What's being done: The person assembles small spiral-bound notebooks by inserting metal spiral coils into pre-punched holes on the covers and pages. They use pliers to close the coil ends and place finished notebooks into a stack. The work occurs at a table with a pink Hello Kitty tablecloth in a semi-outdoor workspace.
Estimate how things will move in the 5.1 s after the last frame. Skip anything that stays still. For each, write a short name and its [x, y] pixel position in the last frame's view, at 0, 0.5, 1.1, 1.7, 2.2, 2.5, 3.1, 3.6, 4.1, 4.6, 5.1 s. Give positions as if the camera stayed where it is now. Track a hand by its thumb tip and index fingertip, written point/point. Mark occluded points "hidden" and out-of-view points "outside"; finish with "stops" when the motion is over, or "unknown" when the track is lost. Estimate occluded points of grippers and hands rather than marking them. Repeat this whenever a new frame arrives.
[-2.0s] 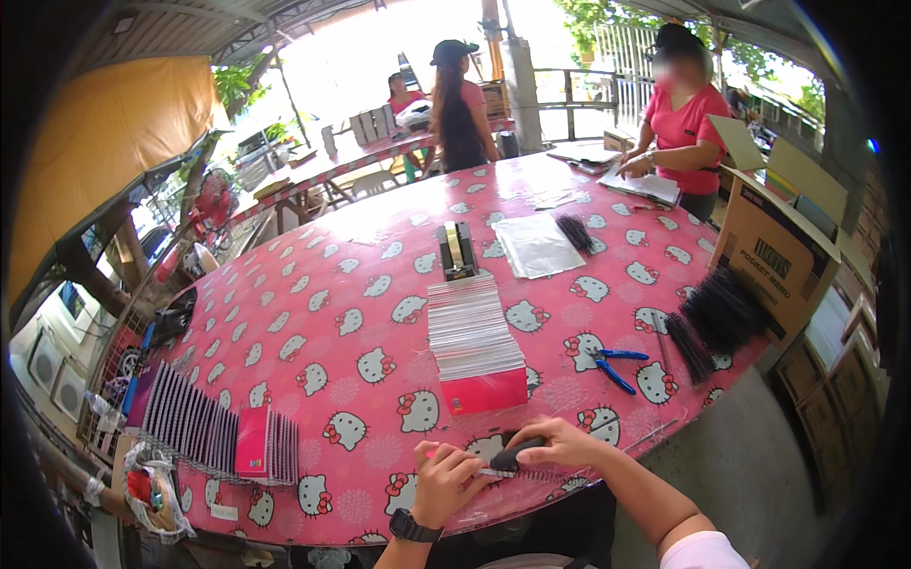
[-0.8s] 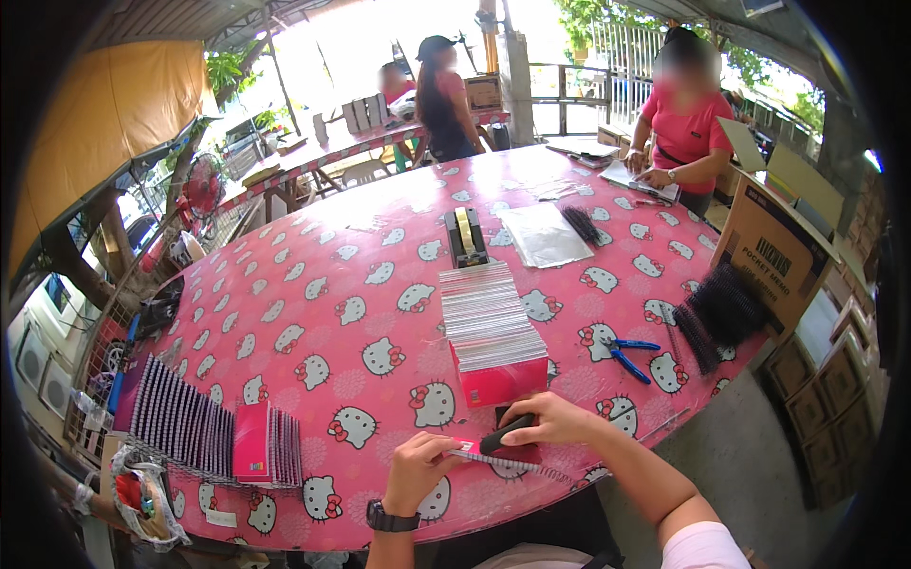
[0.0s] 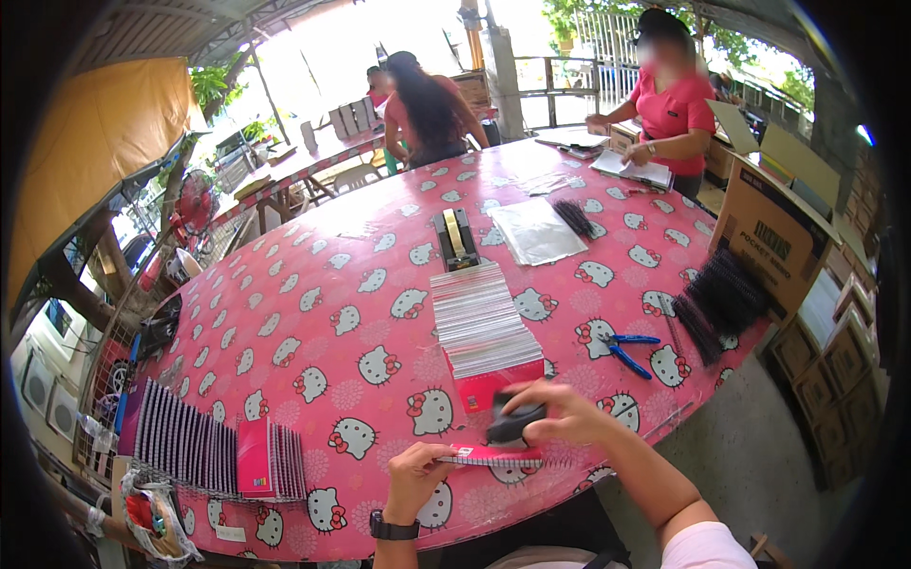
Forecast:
black rubber pad: [514, 420] [590, 376] stops
small pink notebook: [490, 457] [511, 456] [497, 461] [492, 464] [490, 467] [481, 477] [335, 468] [254, 459] stops
small pink notebook: [498, 384] [498, 384] [498, 384] [498, 384] [498, 384] [498, 384] [498, 384] [498, 384] [503, 377] [511, 431] [497, 447]
black spiral coil: [515, 462] [524, 452] [507, 460] [507, 461] [504, 463] [497, 470] [357, 434] [314, 446] [275, 455] stops
black spiral coil: hidden hidden hidden hidden hidden hidden hidden hidden hidden [669, 310] [612, 382]
left hand: [455, 463]/[452, 447] [483, 461]/[482, 448] [471, 462]/[469, 449] [471, 466]/[469, 453] [472, 471]/[471, 461] [472, 475]/[471, 465] [304, 438]/[309, 434] [264, 398]/[261, 388] [494, 368]/[496, 351] [489, 440]/[518, 419] [501, 450]/[511, 434]
right hand: [525, 434]/[514, 406] [525, 450]/[524, 417] [494, 465]/[483, 432] [492, 467]/[483, 450] [485, 475]/[487, 457] [475, 483]/[484, 460] [492, 449]/[500, 399] [536, 445]/[534, 425] [575, 442]/[573, 430] [668, 314]/[672, 307] [599, 379]/[592, 356]

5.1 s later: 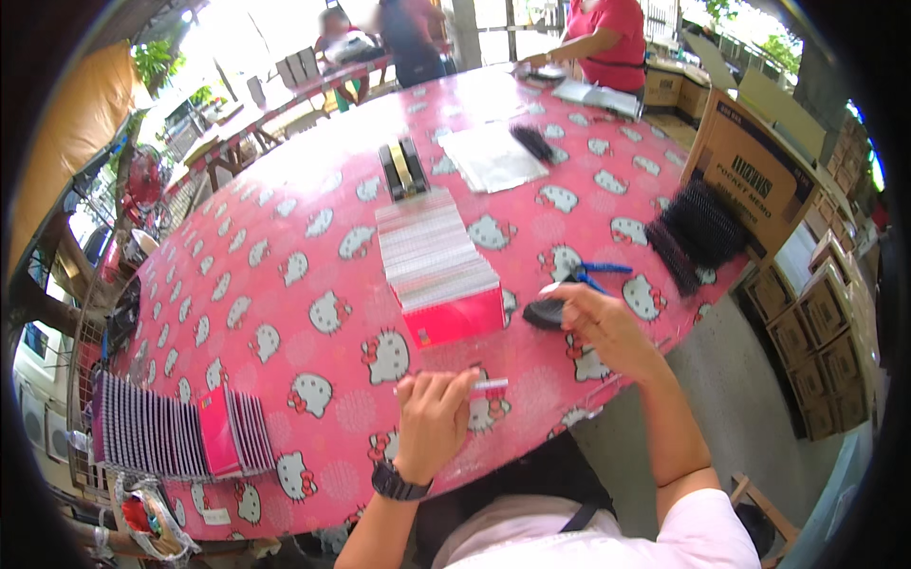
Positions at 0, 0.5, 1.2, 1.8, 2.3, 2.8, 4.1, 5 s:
black rubber pad: [545, 313] [545, 313] [545, 313] [561, 305] [540, 342] [511, 397] [467, 379] [445, 369]
small pink notebook: [463, 390] [466, 387] [461, 389] [460, 396] [463, 399] [457, 414] [439, 398] [419, 388]
black spiral coil: [587, 316] [546, 372] [546, 382] [551, 412] [542, 411] [505, 429] [470, 402] [436, 394]
left hand: [468, 394]/[477, 375] [485, 390]/[478, 380] [492, 393]/[483, 379] [514, 404]/[505, 393] [501, 410]/[491, 394] [472, 421]/[462, 388] [398, 397]/[398, 385] [373, 381]/[367, 358]
right hand: [572, 312]/[563, 286] [528, 379]/[519, 370] [520, 394]/[508, 376] [550, 322]/[572, 280] [542, 360]/[536, 334] [504, 410]/[501, 388] [460, 393]/[456, 379] [431, 379]/[433, 371]

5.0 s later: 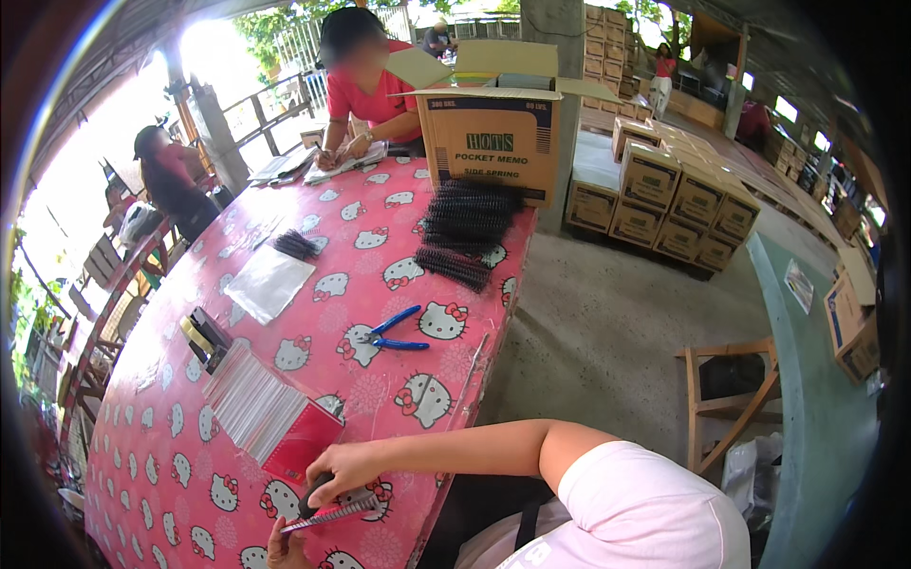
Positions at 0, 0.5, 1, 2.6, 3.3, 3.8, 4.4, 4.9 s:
black rubber pad: [316, 494] [313, 495] [396, 376] stops
small pink notebook: [329, 514] [331, 511] [362, 492] [336, 506] [334, 503] [335, 516] [340, 526] [327, 542]
black spiral coil: [346, 509] [348, 504] [372, 473] [341, 492] [336, 495] [339, 506] [326, 511] [316, 527]
left hand: [292, 530]/[276, 515] [297, 533]/[280, 514] [322, 512]/[312, 500] [336, 506]/[328, 499] [337, 506]/[328, 503] [336, 519]/[328, 514] [328, 521]/[320, 520] [316, 539]/[308, 541]
right hand: [311, 507]/[317, 498] [315, 509]/[316, 493] [381, 392]/[370, 360] [347, 503]/[310, 502] [336, 510]/[308, 493] [332, 528]/[322, 513] [321, 529]/[314, 519] [315, 548]/[299, 539]

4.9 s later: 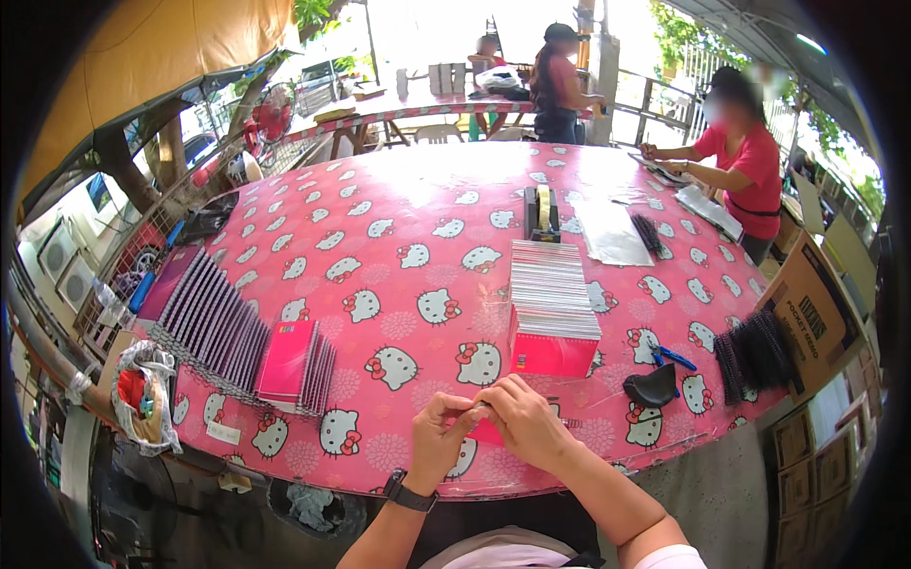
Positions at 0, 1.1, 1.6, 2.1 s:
small pink notebook: [488, 422] [300, 361] stops
black spiral coil: [498, 407] [276, 357] stops
left hand: [479, 412]/[469, 405] [255, 387]/[259, 375] [242, 384]/[266, 368] [251, 376]/[267, 365]
right hand: [480, 416]/[482, 399] [325, 312]/[323, 308] [314, 307]/[308, 322] [306, 321]/[309, 316]

